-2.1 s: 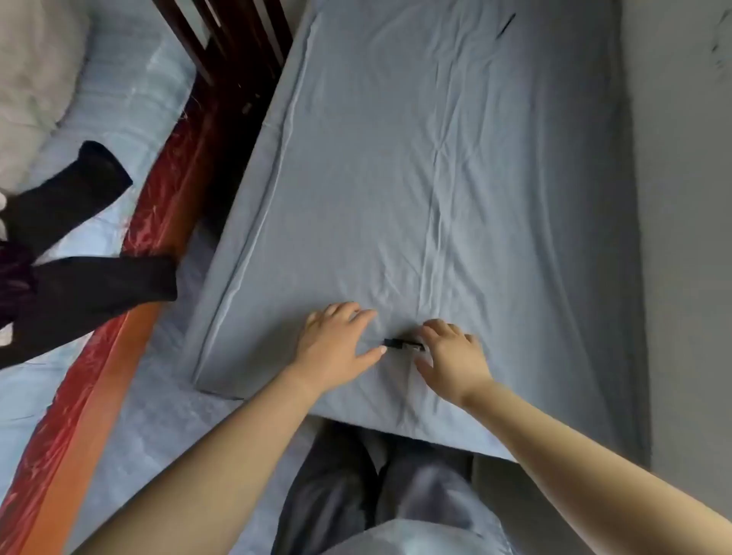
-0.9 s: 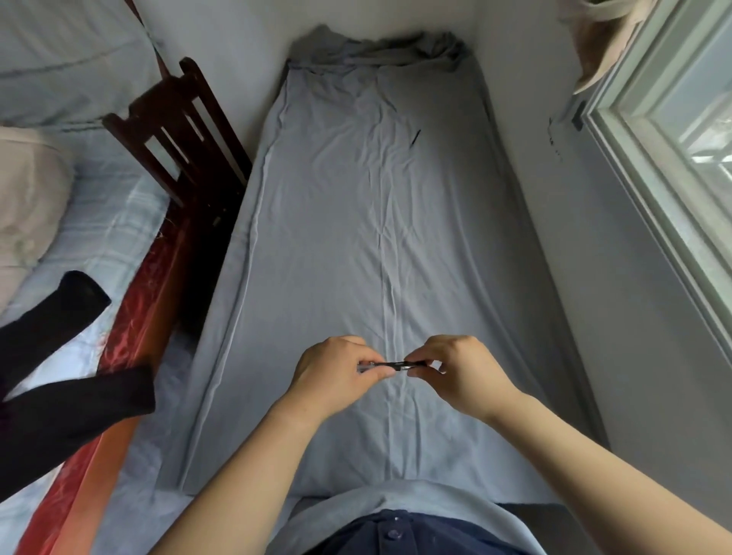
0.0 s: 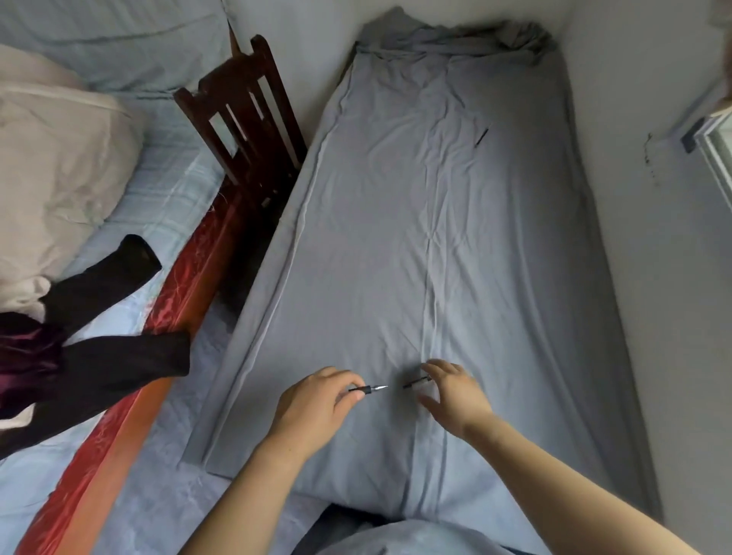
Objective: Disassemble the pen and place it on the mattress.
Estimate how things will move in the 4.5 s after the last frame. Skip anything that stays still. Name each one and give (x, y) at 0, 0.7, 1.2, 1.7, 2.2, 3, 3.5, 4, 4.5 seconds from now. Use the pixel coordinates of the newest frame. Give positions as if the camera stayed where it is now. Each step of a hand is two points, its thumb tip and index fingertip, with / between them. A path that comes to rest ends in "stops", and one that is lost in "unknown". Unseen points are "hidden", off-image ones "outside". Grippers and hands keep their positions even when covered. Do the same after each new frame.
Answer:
clear pen barrel with black grip: (350, 390) (410, 411) (409, 422) (413, 424) (401, 419) (382, 404) (366, 428) (402, 412) (404, 409)
silver cone pen tip: (381, 388) (418, 405) (451, 420) (450, 419) (434, 417) (456, 401) (438, 400) hidden hidden
nearly empty clear pen refill: hidden hidden hidden hidden hidden (426, 400) (401, 424) (437, 410) (451, 409)
left hand: (362, 391)/(364, 388) (430, 411)/(441, 404) (429, 421)/(438, 408) (432, 424)/(438, 407) (422, 419)/(428, 404) (400, 406)/(403, 397) (378, 433)/(380, 427) (417, 415)/(421, 407) (421, 411)/(426, 400)
right hand: (419, 393)/(419, 367) (445, 418)/(440, 416) (437, 446)/(447, 389) (450, 409)/(453, 423) (432, 421)/(433, 418) (452, 408)/(449, 401) (440, 408)/(438, 404) (445, 424)/(444, 407) (445, 414)/(444, 408)

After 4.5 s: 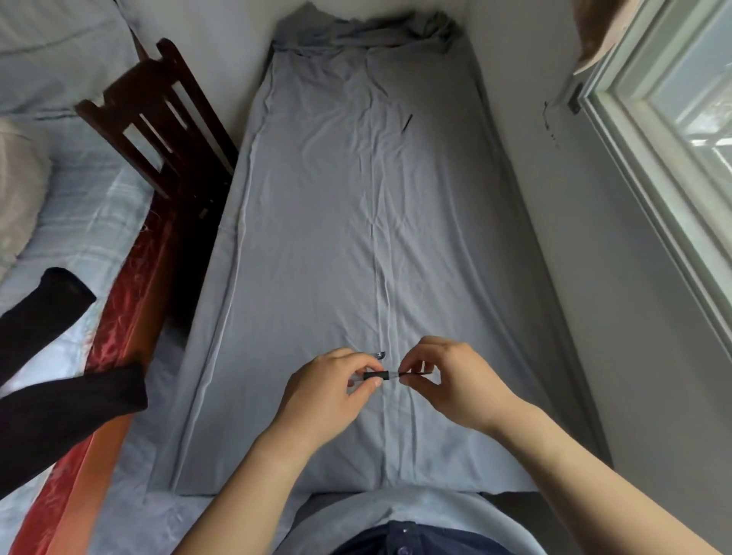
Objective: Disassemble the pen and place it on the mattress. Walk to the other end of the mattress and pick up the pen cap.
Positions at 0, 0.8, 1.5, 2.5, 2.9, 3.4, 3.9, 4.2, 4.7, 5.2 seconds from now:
clear pen barrel with black grip: (359, 378) (331, 385) (365, 395) (371, 386) stops
nearly empty clear pen refill: (407, 373) (431, 361) (408, 368) stops
left hand: (379, 379)/(382, 369) (351, 383)/(354, 378) (376, 396)/(381, 388) (237, 521)/(204, 471) outside outside outside outside outside (88, 144)/(116, 134)
right hand: (401, 378)/(399, 373) (442, 367)/(440, 364) (444, 388)/(449, 358) (285, 488)/(281, 426) outside outside outside outside outside (122, 148)/(158, 145)

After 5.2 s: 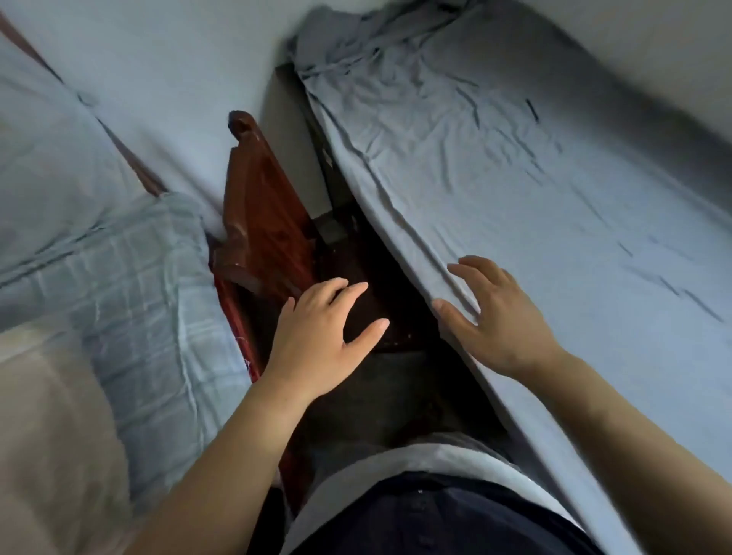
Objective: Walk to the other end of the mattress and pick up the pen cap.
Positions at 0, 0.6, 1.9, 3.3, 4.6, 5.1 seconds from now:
full black ink pen refill: (533, 111) (533, 111) (517, 98) (500, 236) outside outside
left hand: (381, 319)/(364, 280) (451, 103)/(444, 94) (482, 115)/(486, 97) (450, 222)/(452, 201) outside outside
right hand: (436, 301)/(450, 269) (479, 108)/(497, 102) (516, 97)/(521, 96) (503, 239)/(498, 236) outside outside

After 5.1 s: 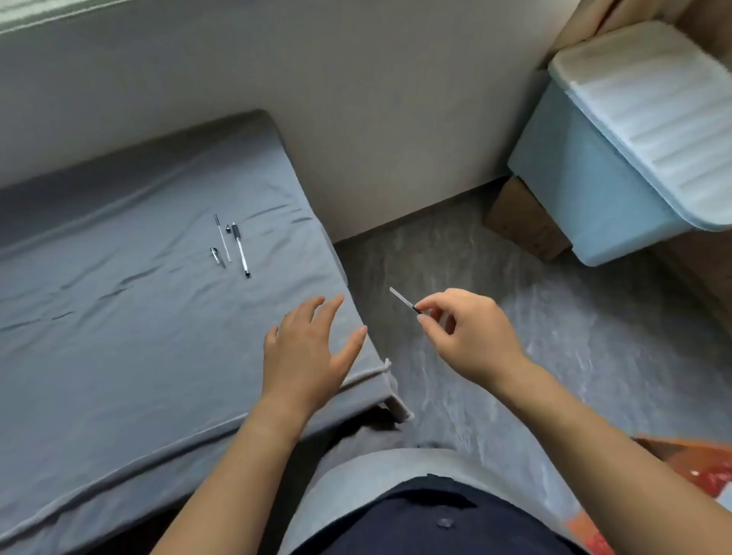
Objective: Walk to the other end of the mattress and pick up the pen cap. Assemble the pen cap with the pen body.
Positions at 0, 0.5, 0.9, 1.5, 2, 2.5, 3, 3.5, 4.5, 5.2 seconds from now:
clear pen barrel with black grip: (241, 251) (241, 251) (241, 251) (241, 251) (241, 244) (231, 229) (211, 206) (215, 210) (239, 222) (244, 227)
full black ink pen refill: (417, 310) (347, 213) (325, 164) (241, 173) (227, 196) (211, 177) (189, 138) (193, 139) (215, 180) (222, 202)
left hand: (359, 328)/(340, 296) (292, 255)/(261, 250) (317, 208)/(282, 227) (242, 215)/(221, 232) (242, 229)/(229, 238) (224, 213)/(217, 215) (208, 187)/(198, 186) (208, 192)/(198, 190) (231, 202)/(226, 202) (235, 209)/(229, 210)
right hand: (422, 316)/(418, 313) (354, 214)/(346, 214) (331, 163)/(325, 167) (244, 170)/(241, 176) (229, 194)/(225, 199) (213, 173)/(213, 172) (189, 144)/(189, 149) (192, 146)/(193, 152) (209, 164)/(204, 166) (220, 188)/(204, 195)

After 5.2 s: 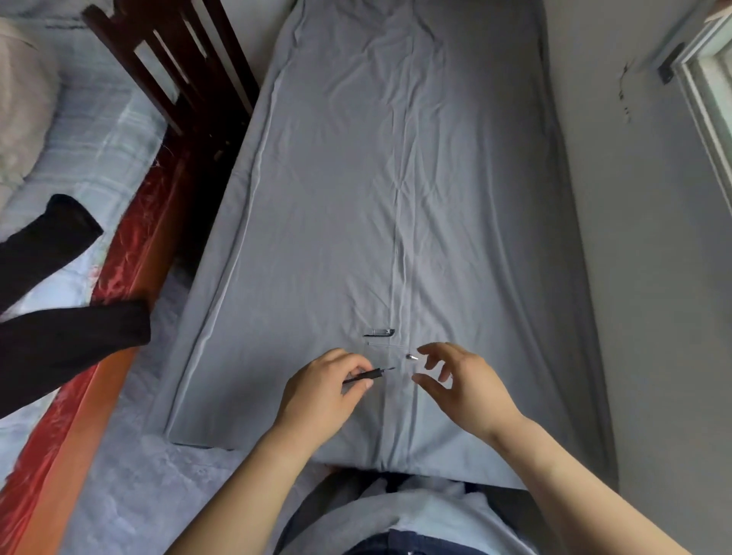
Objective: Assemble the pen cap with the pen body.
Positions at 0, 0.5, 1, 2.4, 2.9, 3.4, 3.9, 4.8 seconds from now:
clear pen barrel with black grip: (352, 380) (337, 377) (351, 384) (364, 396) (360, 393) (357, 401) (349, 396) (342, 368)
silver cone pen tip: (412, 357) (409, 363) (406, 376) (409, 393) (407, 391) (395, 401) (393, 391) (376, 367)
full black ink pen refill: (387, 370) (369, 366) (392, 376) hidden hidden hidden hidden hidden
left hand: (369, 381)/(371, 374) (352, 376)/(356, 369) (370, 384)/(377, 370) (384, 401)/(391, 389) (380, 397)/(386, 384) (377, 403)/(382, 393) (369, 396)/(373, 385) (357, 368)/(362, 362)
right hand: (413, 376)/(417, 353) (408, 366)/(407, 364) (403, 383)/(405, 378) (411, 399)/(406, 390) (400, 409)/(406, 378) (394, 400)/(396, 396) (385, 400)/(387, 372) (374, 365)/(377, 364)

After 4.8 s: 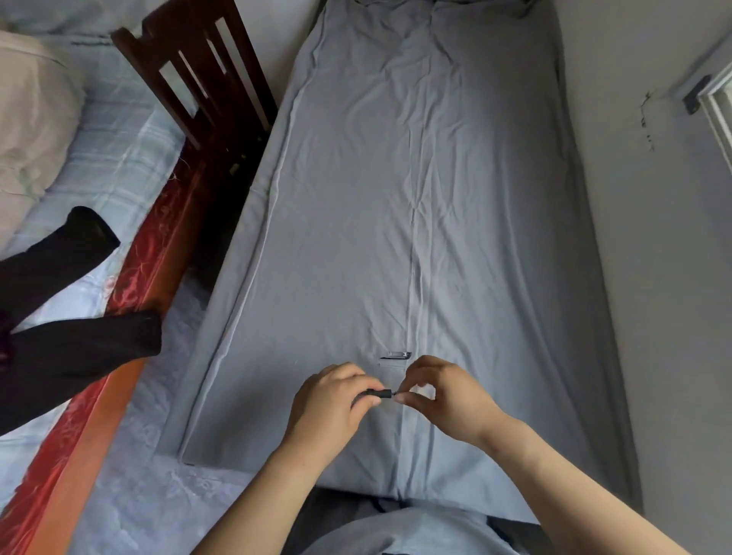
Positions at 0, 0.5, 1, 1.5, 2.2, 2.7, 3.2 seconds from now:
clear pen barrel with black grip: (361, 395) (326, 388) (348, 381) (390, 399) (376, 399) (366, 389) (389, 378)
pen cap with black clip: (396, 356) (396, 355) (407, 377) (429, 398) (414, 404) (401, 398) (428, 383)
silver cone pen tip: (396, 395) (360, 377) (388, 377) hidden hidden hidden hidden
left hand: (377, 395)/(382, 389) (343, 386)/(342, 380) (364, 385)/(369, 377) (408, 401)/(414, 388) (389, 408)/(393, 394) (375, 397)/(370, 396) (370, 374)/(376, 370)
right hand: (394, 393)/(397, 391) (403, 357)/(401, 352) (417, 376)/(412, 373) (446, 399)/(434, 389) (426, 411)/(424, 407) (407, 405)/(402, 400) (436, 386)/(435, 377)

